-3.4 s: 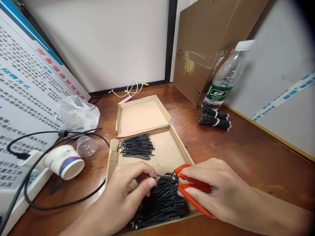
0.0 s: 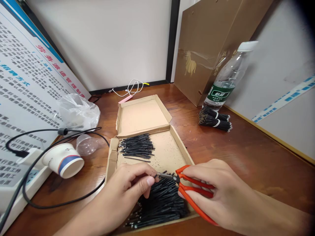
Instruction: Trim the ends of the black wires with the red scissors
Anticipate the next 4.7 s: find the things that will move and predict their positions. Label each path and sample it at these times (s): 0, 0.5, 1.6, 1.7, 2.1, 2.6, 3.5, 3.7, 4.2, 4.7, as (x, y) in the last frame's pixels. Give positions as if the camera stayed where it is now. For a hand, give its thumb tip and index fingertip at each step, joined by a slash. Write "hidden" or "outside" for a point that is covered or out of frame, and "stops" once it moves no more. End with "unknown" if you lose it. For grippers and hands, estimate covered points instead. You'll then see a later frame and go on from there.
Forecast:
short black wire: (147, 179) (148, 179) (148, 178) (148, 178) (147, 178) (144, 173) (145, 173) (146, 174) (141, 162) hidden
left hand: (154, 176)/(152, 194) (154, 177)/(155, 192) (152, 173)/(156, 186) (151, 172)/(157, 185) (152, 169)/(153, 181) (147, 164)/(147, 173) (150, 168)/(147, 174) (154, 172)/(148, 180) (137, 162)/(140, 168) (144, 167)/(147, 173)
right hand: (187, 188)/(199, 198) (185, 187)/(199, 199) (184, 188)/(187, 193) (183, 188)/(188, 194) (182, 187)/(185, 192) (186, 190)/(190, 197) (185, 188)/(187, 193) (184, 188)/(188, 195) (182, 186)/(185, 189) (182, 185)/(186, 190)

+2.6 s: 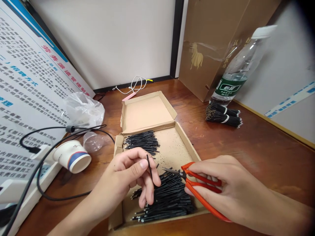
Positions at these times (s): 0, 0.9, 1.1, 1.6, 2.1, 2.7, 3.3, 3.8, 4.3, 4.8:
short black wire: (150, 168) (151, 169) (152, 170) (146, 158) hidden hidden hidden (139, 154) stops
short black wire: hidden hidden hidden (147, 176) (151, 172) (151, 166) (150, 168) (151, 170) stops
left hand: (153, 160)/(154, 169) (156, 164)/(153, 170) (160, 168)/(154, 176) (142, 158)/(145, 164) (149, 163)/(152, 169) (146, 164)/(150, 171) (153, 167)/(160, 170) (157, 168)/(161, 178) (157, 169)/(161, 184) (157, 170)/(162, 184)
right hand: (193, 186)/(198, 193) (192, 184)/(193, 190) (190, 185)/(195, 191) (189, 182)/(191, 185) (188, 181)/(193, 186) (190, 179)/(189, 181) (190, 181)/(188, 181) (189, 181)/(193, 186) (193, 183)/(208, 193) (190, 184)/(205, 195)

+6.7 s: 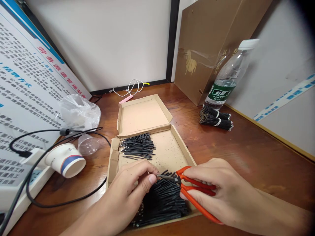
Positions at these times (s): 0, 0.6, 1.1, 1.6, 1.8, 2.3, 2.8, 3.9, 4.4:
red-handled scissors: (191, 186) (191, 185) (190, 185) (190, 184) (192, 184) (191, 178) (192, 162) (185, 135) (181, 133)
short black wire: (148, 174) (148, 174) (148, 173) (147, 173) (147, 173) (144, 170) (142, 165) hidden hidden
left hand: (155, 174)/(157, 186) (156, 174)/(156, 185) (155, 173)/(155, 183) (156, 173)/(155, 183) (155, 175)/(156, 184) (150, 170)/(154, 175) (142, 164)/(145, 168) (156, 176)/(156, 178) (155, 175)/(156, 181)
right hand: (184, 187)/(202, 200) (186, 185)/(203, 199) (187, 186)/(205, 200) (188, 183)/(205, 198) (185, 183)/(198, 195) (185, 175)/(188, 184) (184, 158)/(184, 162) (183, 135)/(181, 129) (177, 133)/(175, 127)

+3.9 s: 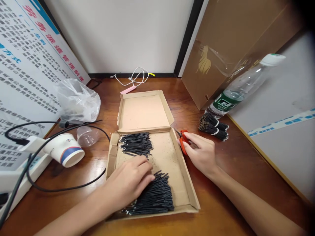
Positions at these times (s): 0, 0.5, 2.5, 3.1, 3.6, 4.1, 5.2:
red-handled scissors: (183, 140) (179, 136) hidden hidden (191, 129) (175, 157) (166, 172)
short black wire: hidden (149, 173) hidden hidden (129, 170) (137, 163) (140, 166)
right hand: (181, 140)/(180, 134) (175, 137)/(175, 130) unknown

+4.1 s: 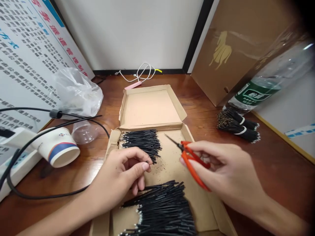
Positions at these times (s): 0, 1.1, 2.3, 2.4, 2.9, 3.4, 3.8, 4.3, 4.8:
red-handled scissors: (192, 159) (179, 180) (182, 177) (181, 183) (181, 184) (181, 186) (181, 187) (181, 185) (180, 185)
short black wire: (139, 165) (144, 170) (146, 169) (146, 170) (146, 172) (145, 175) stops
left hand: (151, 163)/(150, 167) (156, 169)/(151, 171) (156, 170)/(150, 175) (156, 171)/(149, 174) (157, 173)/(147, 174) (157, 176)/(145, 176) stops
right hand: (185, 156)/(182, 157) (176, 177)/(180, 189) (177, 176)/(178, 186) (177, 178)/(181, 190) (177, 181)/(186, 196) (177, 181)/(178, 192) (178, 183)/(181, 195) (178, 181)/(172, 185) (178, 181)/(175, 188)

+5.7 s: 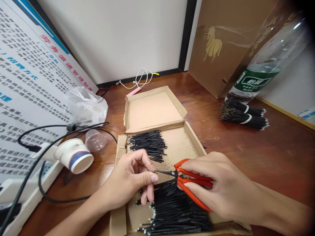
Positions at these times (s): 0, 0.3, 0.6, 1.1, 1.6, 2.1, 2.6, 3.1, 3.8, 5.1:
right hand: (185, 178)/(187, 187) (185, 179)/(184, 186) (186, 178)/(182, 183) (183, 178)/(186, 188) (184, 180)/(185, 187) (184, 179)/(187, 188) (184, 179)/(192, 192) (186, 179)/(187, 188) (186, 179)/(186, 186) (182, 181)/(181, 186)

